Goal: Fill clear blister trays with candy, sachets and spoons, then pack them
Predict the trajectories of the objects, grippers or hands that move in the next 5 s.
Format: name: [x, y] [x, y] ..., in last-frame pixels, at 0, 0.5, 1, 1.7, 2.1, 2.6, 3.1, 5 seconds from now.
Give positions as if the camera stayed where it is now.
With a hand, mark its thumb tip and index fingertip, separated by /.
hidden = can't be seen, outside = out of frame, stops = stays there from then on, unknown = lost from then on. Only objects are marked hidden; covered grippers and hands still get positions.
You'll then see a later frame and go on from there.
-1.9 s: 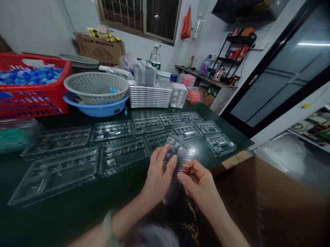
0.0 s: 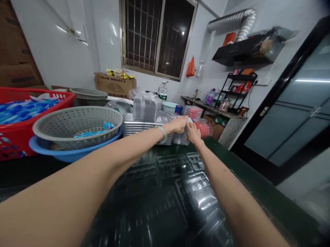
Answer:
clear blister tray: [187, 125] [185, 128] [191, 129] outside hidden hidden outside hidden
right hand: [188, 135]/[187, 123] [190, 137]/[188, 129] [201, 130]/[199, 126] outside outside outside outside [206, 132]/[201, 127]

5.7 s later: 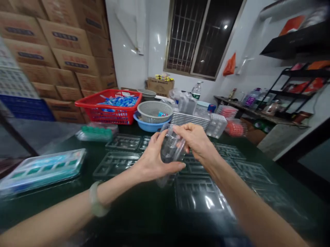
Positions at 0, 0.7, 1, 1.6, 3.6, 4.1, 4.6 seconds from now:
clear blister tray: [171, 152] [126, 172] [130, 174] [121, 186] [138, 206] [143, 197] [146, 203]
clear blister tray: [169, 154] [124, 174] [127, 176] [118, 189] outside [64, 227] [61, 208]
left hand: [181, 164]/[170, 130] [126, 162]/[138, 172] [131, 162]/[140, 179] [120, 178]/[134, 161] outside/[113, 212] unknown
right hand: [175, 127]/[179, 132] [130, 169]/[133, 176] [133, 170]/[136, 176] [133, 179]/[135, 185] [148, 187]/[149, 188] [124, 244]/[140, 214] [159, 218]/[154, 212]

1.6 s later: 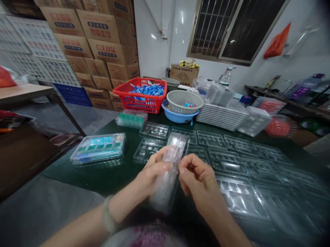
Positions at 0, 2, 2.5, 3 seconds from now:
clear blister tray: [170, 172] [176, 190] [179, 183] [181, 188]
clear blister tray: [167, 173] [137, 217] [129, 196] [122, 180]
left hand: [169, 163]/[176, 149] [136, 224]/[163, 192] unknown
right hand: [182, 167]/[184, 173] [184, 175]/[184, 176] [167, 218]/[179, 197] [195, 205]/[189, 197]

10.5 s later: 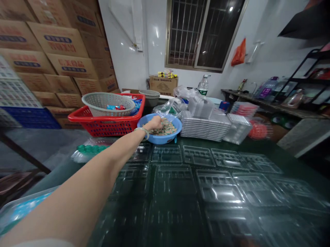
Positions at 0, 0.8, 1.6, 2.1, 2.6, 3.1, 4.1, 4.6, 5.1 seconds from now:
handful of beige and green sachets: hidden [136, 172] [90, 234] [79, 245] [80, 244] [81, 244] outside outside outside
small beige and green sachet: hidden hidden [105, 222] [97, 233] [107, 226] [106, 223] [125, 201] [124, 158] [124, 160]

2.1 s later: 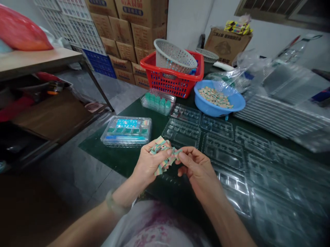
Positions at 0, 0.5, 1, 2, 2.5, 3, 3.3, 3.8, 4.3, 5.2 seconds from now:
handful of beige and green sachets: [163, 154] [161, 154] [165, 154] [147, 159] [149, 158] [151, 158] [151, 158] [148, 157] stops
small beige and green sachet: [176, 153] [181, 152] [179, 151] [187, 143] [178, 113] [175, 115] stops
small beige and green sachet: hidden hidden hidden [179, 150] [179, 150] [179, 150] [179, 150] [179, 150] [176, 147] [175, 111]
left hand: [175, 150]/[170, 147] [172, 148]/[169, 144] [176, 148]/[170, 145] [159, 153]/[156, 151] [162, 156]/[157, 158] [165, 158]/[160, 162] [164, 158]/[159, 162] [160, 156]/[156, 155] [162, 157]/[158, 155] [160, 157]/[156, 156]
right hand: [181, 154]/[180, 154] [185, 153]/[187, 148] [175, 158]/[177, 158] [191, 144]/[189, 147] [180, 113]/[180, 115] [176, 112]/[175, 112] [177, 113]/[175, 115] [180, 144]/[178, 144] [183, 147]/[179, 150] [176, 111]/[175, 112]

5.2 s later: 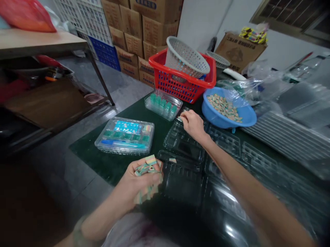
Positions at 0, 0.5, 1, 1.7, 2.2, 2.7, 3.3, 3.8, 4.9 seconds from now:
handful of beige and green sachets: [146, 173] [139, 179] [136, 184] [136, 188] [146, 186] [145, 185] [146, 195] [151, 212] [140, 200]
small beige and green sachet: [173, 160] [172, 162] [173, 161] [157, 174] [153, 181] [159, 176] [170, 170] [157, 194] [159, 186]
left hand: [161, 175]/[157, 171] [155, 173]/[151, 168] [152, 177]/[149, 170] [152, 185]/[149, 178] [160, 195]/[160, 194] [161, 190]/[156, 183] [158, 201]/[159, 199] [150, 217]/[158, 223] [148, 205]/[155, 207]
right hand: [182, 119]/[180, 119] [174, 161]/[175, 164] [176, 162]/[175, 166] [161, 173]/[160, 177] [155, 179]/[153, 184] [160, 175]/[158, 179] [172, 170]/[171, 172] [162, 191]/[159, 197] [161, 186]/[159, 181]

